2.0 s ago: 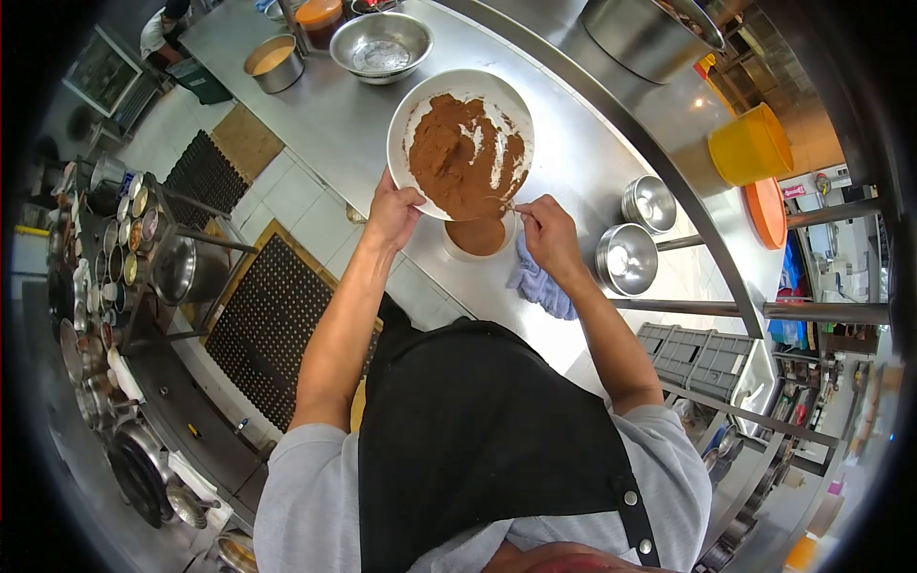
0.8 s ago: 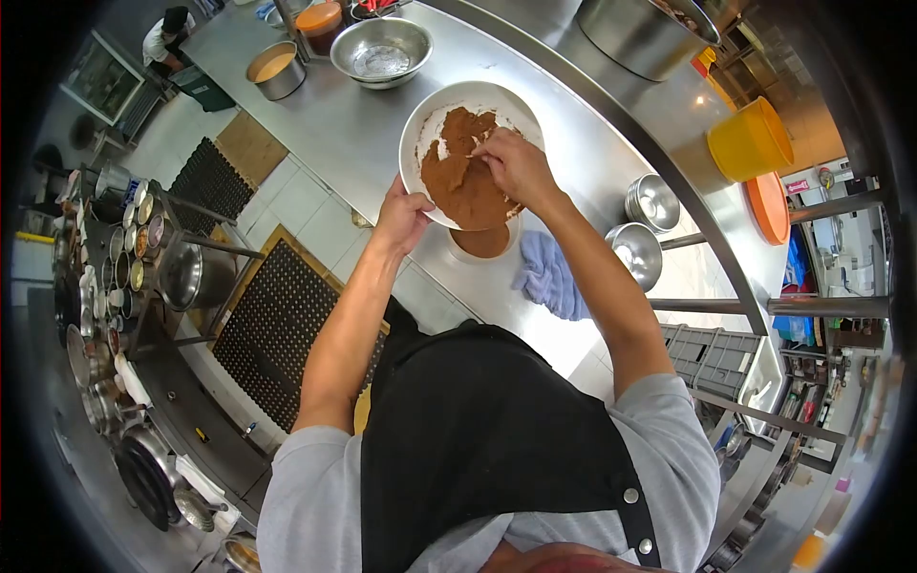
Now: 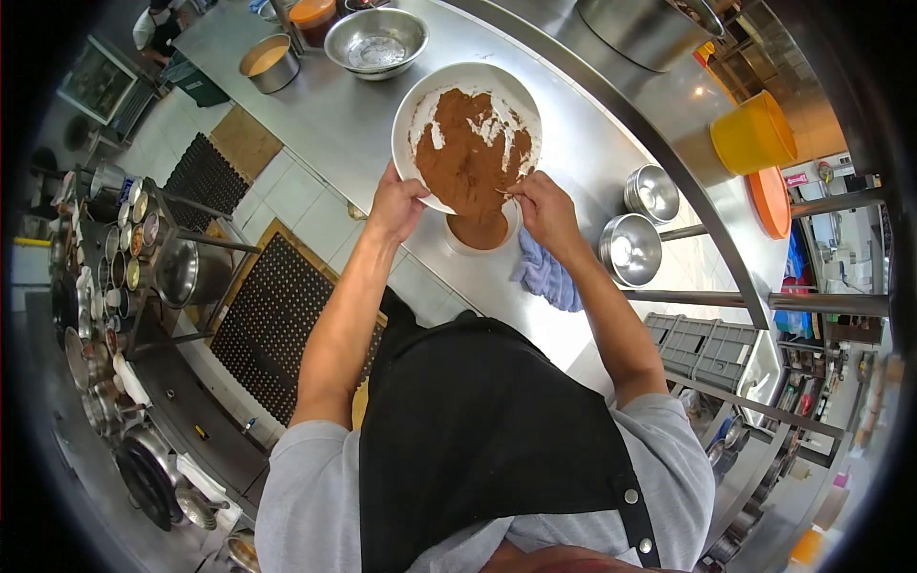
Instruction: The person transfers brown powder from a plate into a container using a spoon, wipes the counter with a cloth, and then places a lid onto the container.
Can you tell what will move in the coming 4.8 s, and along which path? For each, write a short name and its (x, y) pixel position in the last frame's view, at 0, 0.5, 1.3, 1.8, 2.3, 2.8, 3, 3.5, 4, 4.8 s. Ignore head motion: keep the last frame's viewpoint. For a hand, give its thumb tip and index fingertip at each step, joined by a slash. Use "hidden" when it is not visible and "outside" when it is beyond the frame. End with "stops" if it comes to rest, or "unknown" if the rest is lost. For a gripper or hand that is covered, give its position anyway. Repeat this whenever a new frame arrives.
metal spoon: (500, 192) (524, 169) (499, 191) (447, 129) (467, 177) (517, 159) (522, 172) (524, 139) (502, 204) (507, 100)
left hand: (425, 186)/(421, 141) (426, 187)/(421, 140) (427, 186)/(423, 140) (432, 190)/(429, 143) (430, 187)/(426, 143) (429, 186)/(422, 142) (430, 187)/(424, 142) (431, 186)/(425, 142) (432, 185)/(429, 143) (433, 165)/(431, 142)
right hand: (523, 192)/(514, 188) (544, 173)/(536, 167) (522, 193)/(515, 186) (480, 128)/(469, 122) (498, 172)/(485, 169) (542, 165)/(530, 160) (543, 173)/(535, 168) (546, 153)/(540, 147) (528, 203)/(521, 197) (534, 115)/(526, 108)

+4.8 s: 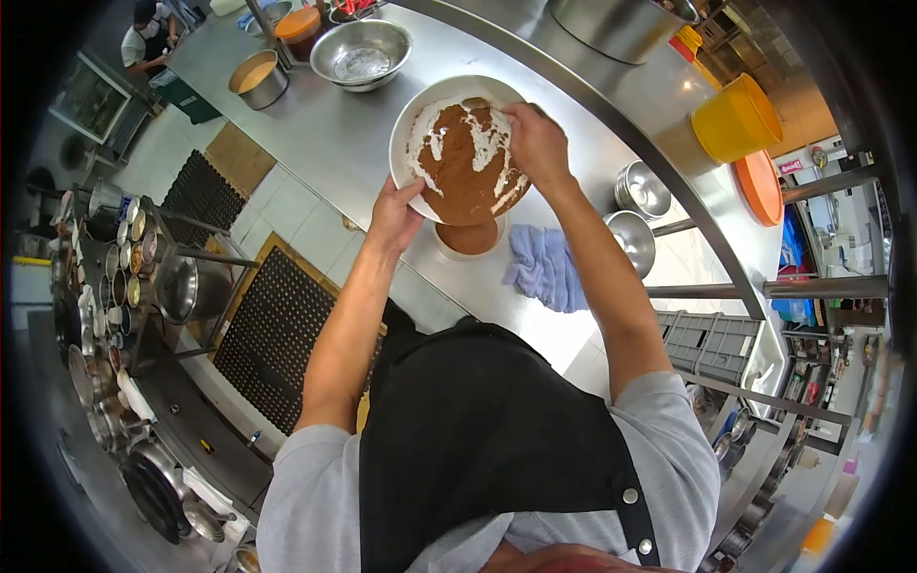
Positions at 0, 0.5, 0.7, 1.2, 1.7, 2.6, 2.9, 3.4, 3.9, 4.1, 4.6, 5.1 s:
white plate: (461, 150) (461, 151) (463, 152) (466, 150) (472, 145) (472, 145) (473, 145) (483, 154) (497, 155) (498, 153) (496, 153) (490, 156)
metal spoon: (490, 106) (471, 131) (459, 169) (483, 195) (488, 211) (539, 168) (493, 212) (499, 207) (487, 154) (469, 161) (479, 182) (475, 201)
left hand: (421, 174)/(418, 151) (408, 165)/(415, 150) (405, 162)/(417, 147) (409, 161)/(422, 145) (413, 149)/(433, 136) (413, 149)/(439, 140) (414, 147)/(438, 137) (424, 141)/(447, 136) (429, 127)/(457, 130) (431, 126)/(457, 130) (428, 126)/(457, 129) (423, 131)/(450, 128)
right hand: (518, 119)/(510, 113) (495, 139)/(487, 133) (483, 166)/(475, 159) (506, 194)/(499, 189) (510, 218)/(506, 210) (552, 189)/(549, 174) (513, 224)/(507, 211) (515, 219)/(509, 208) (513, 178)/(504, 163) (493, 171)/(481, 160) (500, 192)/(488, 177) (503, 209)/(491, 198)

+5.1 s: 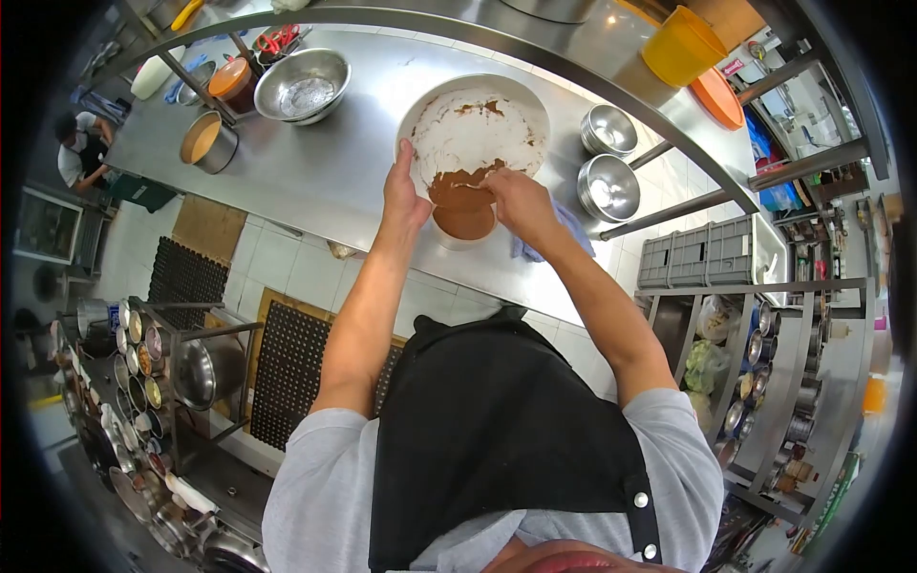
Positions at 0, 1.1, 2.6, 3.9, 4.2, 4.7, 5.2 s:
metal spoon: (471, 186) (501, 185) (481, 178) (486, 174) (493, 190) (494, 176) (492, 196)
right hand: (499, 186)/(486, 180) (521, 191)/(511, 180) (505, 182)/(495, 176) (509, 183)/(493, 173) (513, 186)/(498, 176) (511, 181)/(499, 172) (513, 198)/(501, 189)

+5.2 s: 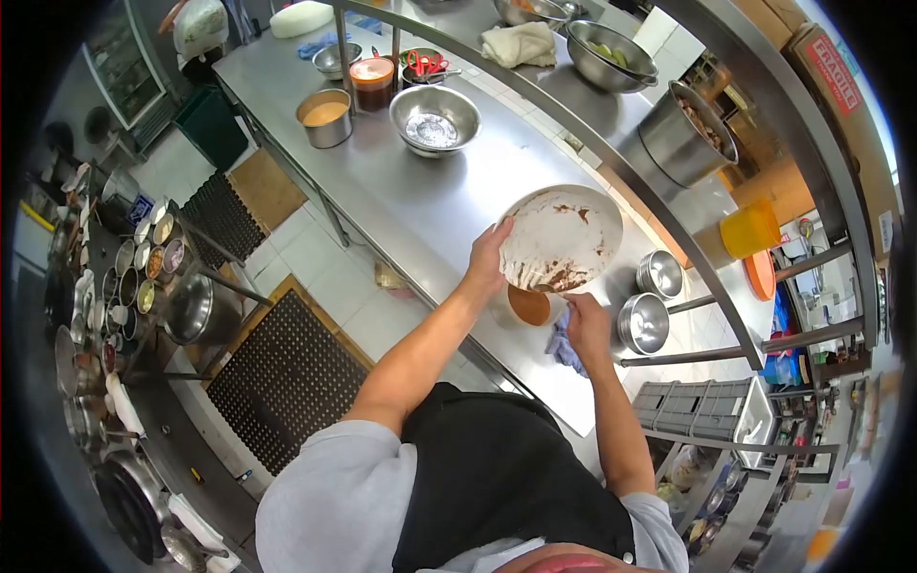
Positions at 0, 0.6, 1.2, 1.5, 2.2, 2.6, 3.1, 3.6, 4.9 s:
white plate: (560, 238) (549, 233) (553, 236) (548, 229) (443, 247) (443, 244) (446, 228) stops
metal spoon: (556, 294) (598, 263) (545, 294) (553, 298) (552, 301) (453, 270) (456, 219) stops
translucent plastic container: (529, 305) (529, 305) (529, 305) (529, 305) (529, 305) (529, 305) (529, 305) (519, 303) (461, 385)
blue cloth: (566, 344) (566, 344) (566, 344) (566, 344) (566, 344) (566, 344) (566, 344) (594, 320) (510, 367)
left hand: (508, 215)/(523, 213) (501, 212)/(517, 209) (508, 213)/(521, 210) (502, 209)/(517, 206) (400, 248)/(419, 247) (405, 242)/(415, 249) (411, 265)/(409, 267) (489, 314)/(480, 291) (434, 388)/(431, 369)
right hand: (579, 302)/(572, 291) (611, 286)/(607, 276) (579, 303)/(571, 294) (580, 305)/(575, 298) (568, 312)/(568, 306) (460, 276)/(460, 262) (514, 359)/(509, 351) (575, 318)/(585, 299) (524, 364)/(515, 344)

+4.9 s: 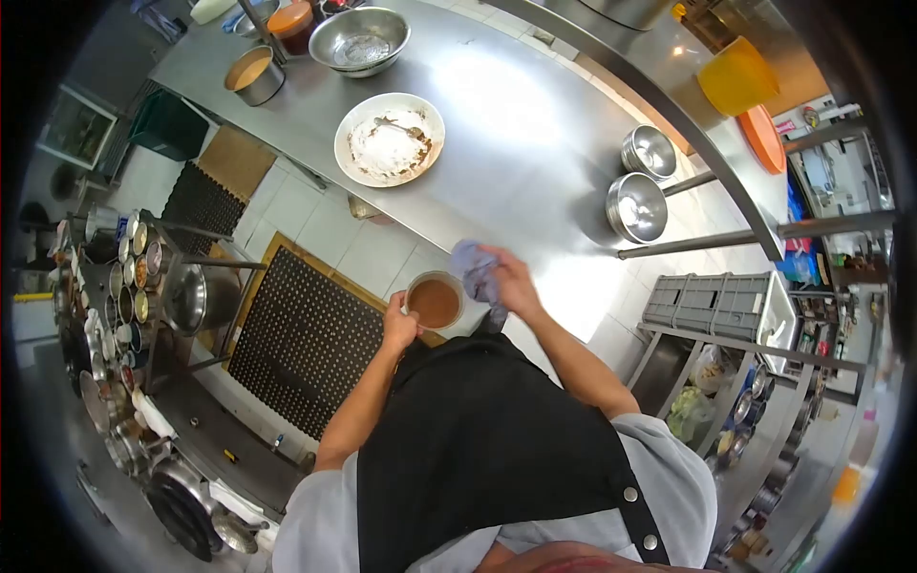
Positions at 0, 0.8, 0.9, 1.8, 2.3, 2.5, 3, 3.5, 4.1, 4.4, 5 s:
white plate: (390, 140) (390, 140) (390, 140) (390, 140) (390, 140) (390, 140) (348, 165) (281, 181) (395, 164) (410, 159) (408, 159)
metal spoon: (401, 127) (401, 127) (401, 127) (401, 127) (401, 127) (401, 127) (401, 127) (401, 127) (401, 127) (401, 127) (409, 158)
translucent plastic container: (438, 302) (335, 322) (333, 325) (443, 214) (492, 155) (510, 119) stops
blue cloth: (479, 274) (474, 203) (532, 166) (483, 45) (534, 142) (555, 226) (432, 144) (372, 172) (571, 249) (564, 241) (564, 241)
left hand: (413, 310)/(407, 290) (326, 334)/(317, 329) (324, 342)/(315, 335) (414, 237)/(407, 207) (463, 158)/(453, 147) (441, 189)/(435, 187) (321, 201)/(322, 188) (262, 222)/(262, 207) (366, 196)/(369, 184) (377, 191)/(384, 189) (337, 356)/(329, 350)
right hand: (495, 268)/(482, 247) (466, 210)/(459, 190) (526, 163)/(526, 152) (478, 35)/(477, 33) (518, 157)/(507, 139) (540, 223)/(545, 199) (419, 151)/(421, 128) (365, 187)/(359, 164) (576, 241)/(591, 230) (502, 215)/(508, 203) (418, 145)/(424, 145)

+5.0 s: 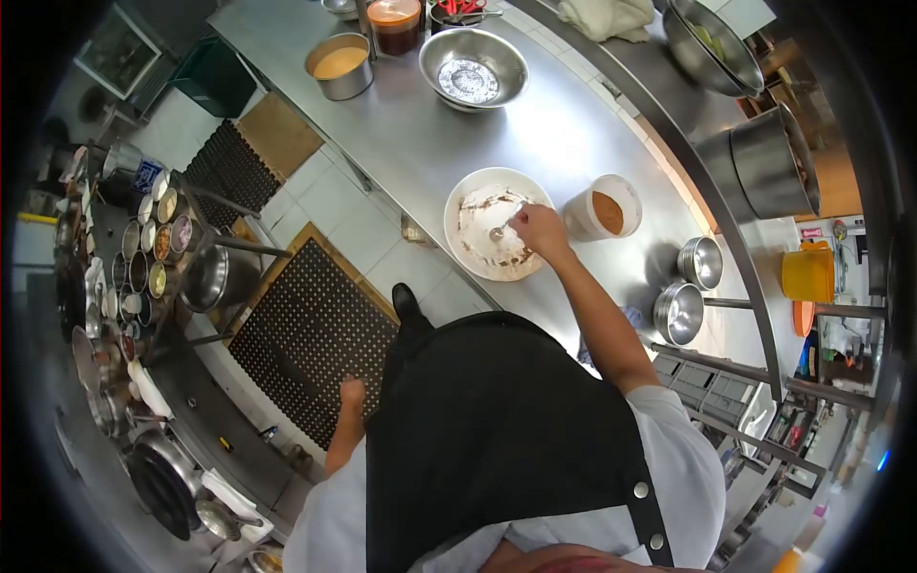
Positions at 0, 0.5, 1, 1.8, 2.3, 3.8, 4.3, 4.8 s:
metal spoon: (506, 225) (499, 212) (617, 198) (666, 233) (666, 233) (666, 233) (666, 233) hidden
translucent plastic container: (605, 209) (605, 209) (605, 209) (609, 212) (596, 260) (599, 253) (608, 257) (614, 249)
blue cloth: (616, 332) (616, 332) (616, 332) (616, 329) (622, 238) (635, 231) (637, 289) (579, 308)
left hand: (366, 376)/(357, 368) (328, 303)/(324, 298) (358, 267)/(348, 257) (595, 203)/(592, 182) (588, 229)/(601, 217) (596, 221)/(603, 208) (593, 227)/(599, 210) (601, 246)/(592, 222)
right hand: (520, 216)/(523, 216) (524, 217)/(522, 217) (626, 211)/(626, 211) (593, 332)/(611, 315) (632, 229)/(618, 215) (621, 222)/(619, 208) (637, 250)/(644, 258) (615, 283)/(602, 291)

